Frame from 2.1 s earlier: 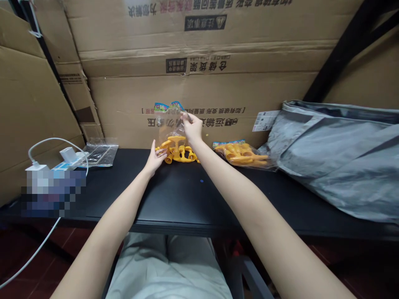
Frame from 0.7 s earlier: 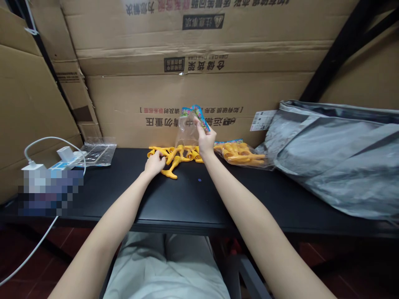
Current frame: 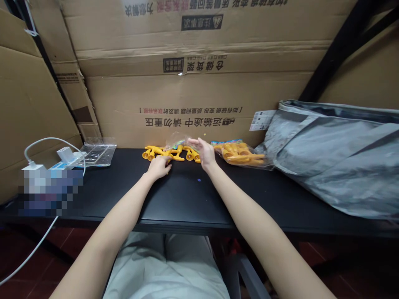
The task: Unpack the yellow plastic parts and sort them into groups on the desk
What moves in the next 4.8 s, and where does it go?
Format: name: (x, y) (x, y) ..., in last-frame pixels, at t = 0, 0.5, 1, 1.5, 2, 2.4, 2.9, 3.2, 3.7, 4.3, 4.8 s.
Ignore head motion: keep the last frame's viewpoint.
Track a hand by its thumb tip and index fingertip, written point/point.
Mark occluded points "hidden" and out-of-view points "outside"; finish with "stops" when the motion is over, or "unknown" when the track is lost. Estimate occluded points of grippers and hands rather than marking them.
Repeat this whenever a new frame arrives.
clear plastic bag with colorful header: (183, 145) (171, 154) (168, 148) (171, 150) (171, 151) (172, 152) (175, 157) (173, 160) (171, 163) (180, 158) (179, 146)
left hand: (170, 166)/(172, 160) (160, 146)/(159, 156) (155, 147)/(154, 152) (155, 144)/(154, 154) (150, 144)/(149, 156) (154, 147)/(153, 152) (159, 148)/(157, 154) (157, 145)/(155, 153) (153, 145)/(152, 152) (157, 144)/(161, 152) (171, 157)/(170, 162)
right hand: (197, 137)/(190, 141) (181, 155)/(182, 161) (185, 146)/(183, 154) (184, 146)/(187, 153) (186, 143)/(187, 151) (189, 141)/(190, 151) (189, 147)/(193, 151) (185, 147)/(189, 153) (183, 148)/(187, 153) (197, 146)/(197, 147) (198, 149)/(199, 150)

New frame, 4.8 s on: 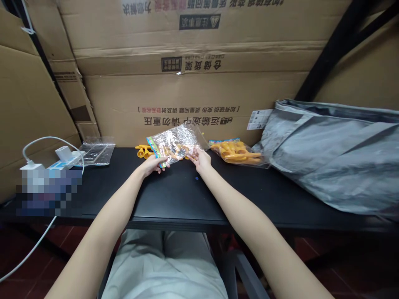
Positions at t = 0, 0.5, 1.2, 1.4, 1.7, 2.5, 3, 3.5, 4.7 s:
clear plastic bag with colorful header: (177, 145) (179, 138) (179, 145) (182, 148) (185, 142) (99, 144) (96, 146) (94, 148) (97, 151)
left hand: (169, 155)/(168, 160) (169, 155)/(164, 160) (158, 159)/(171, 145) (161, 161)/(178, 153) (169, 160)/(183, 154) (103, 159)/(109, 151) unknown
right hand: (196, 148)/(197, 148) (199, 146)/(199, 147) (201, 146)/(202, 148) (204, 144)/(205, 147) (206, 139)/(205, 144) (184, 156)/(184, 158) (185, 158)/(183, 159) (184, 158)/(183, 159) (224, 151)/(215, 149)

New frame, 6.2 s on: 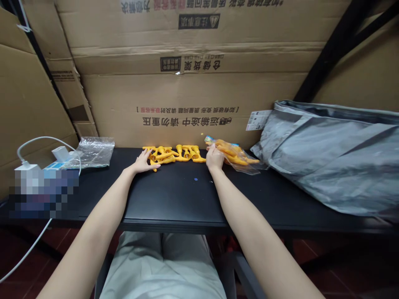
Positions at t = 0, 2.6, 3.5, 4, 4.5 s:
clear plastic bag with colorful header: (232, 154) (171, 146) (177, 139) (170, 133) (165, 112)
left hand: (158, 165)/(152, 150) (153, 149)/(161, 144) (161, 131)/(164, 131) (163, 129)/(162, 131) (152, 103)/(151, 99)
right hand: (212, 145)/(205, 149) (180, 139)/(182, 144) (188, 124)/(187, 132) (181, 114)/(182, 122) (191, 98)/(181, 95)

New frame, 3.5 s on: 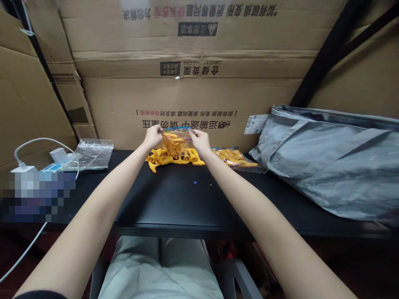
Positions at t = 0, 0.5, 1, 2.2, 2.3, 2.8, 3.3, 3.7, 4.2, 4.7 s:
clear plastic bag with colorful header: (176, 141) (169, 135) (165, 115) (163, 152) (163, 153) (158, 162) (159, 161) (163, 156) (172, 151) (167, 150)
left hand: (160, 134)/(163, 134) (162, 132)/(161, 133) (152, 106)/(151, 102) (148, 146)/(152, 154) (147, 147)/(150, 153) (139, 144)/(143, 151) (137, 146)/(140, 148) (141, 146)/(138, 144) (180, 179)/(182, 155) (171, 168)/(184, 159)
right hand: (187, 127)/(186, 135) (180, 117)/(181, 125) (190, 101)/(180, 99) (178, 152)/(182, 156) (179, 152)/(183, 155) (174, 155)/(178, 160) (174, 154)/(179, 159) (178, 150)/(182, 155) (188, 146)/(189, 151) (184, 145)/(184, 149)

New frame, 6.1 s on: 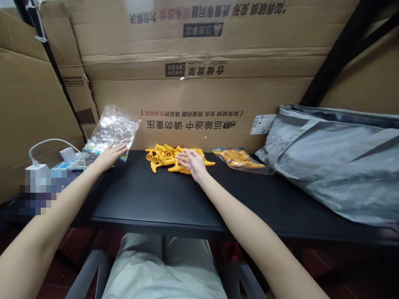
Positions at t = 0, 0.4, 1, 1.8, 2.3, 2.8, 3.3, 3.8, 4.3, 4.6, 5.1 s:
clear plastic bag with colorful header: (113, 132) (99, 150) (98, 151) stops
clear plastic bag with colorful header: (241, 159) (241, 159) (241, 159) (241, 159) (241, 160) (239, 158) (221, 153) (178, 154) (158, 149) (159, 150) (170, 158)
left hand: (115, 155)/(129, 149) (105, 164)/(115, 159) (110, 165)/(110, 165) (163, 157)/(159, 149) (168, 163)/(164, 152) (164, 163)/(159, 154) (163, 161)/(162, 151) (171, 166)/(172, 165) unknown
right hand: (185, 150)/(184, 152) (175, 157)/(177, 160) (175, 163)/(177, 166) (221, 158)/(218, 155) (237, 161)/(226, 157) (226, 151)/(217, 156) (214, 140)/(204, 147) (174, 159)/(164, 165) (169, 161)/(164, 172) (174, 154)/(172, 167) (192, 148)/(187, 152)

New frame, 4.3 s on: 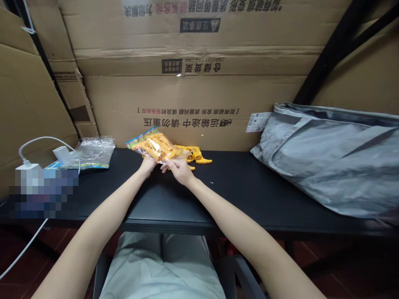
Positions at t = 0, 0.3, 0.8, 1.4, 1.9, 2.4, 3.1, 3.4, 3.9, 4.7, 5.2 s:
clear plastic bag with colorful header: (156, 147) (156, 149) (167, 156) (163, 149) (168, 147) (170, 149) (170, 146) (171, 145) (170, 151) (173, 139) (176, 123)
right hand: (166, 159)/(161, 170) (172, 152)/(169, 166) (189, 146)/(185, 150) (167, 158)/(169, 155) (183, 152)/(187, 149) (181, 153)/(183, 149) (184, 146)/(181, 140) (185, 146)/(180, 141) (181, 147)/(182, 145) (186, 133)/(187, 129) (197, 109)/(196, 102)

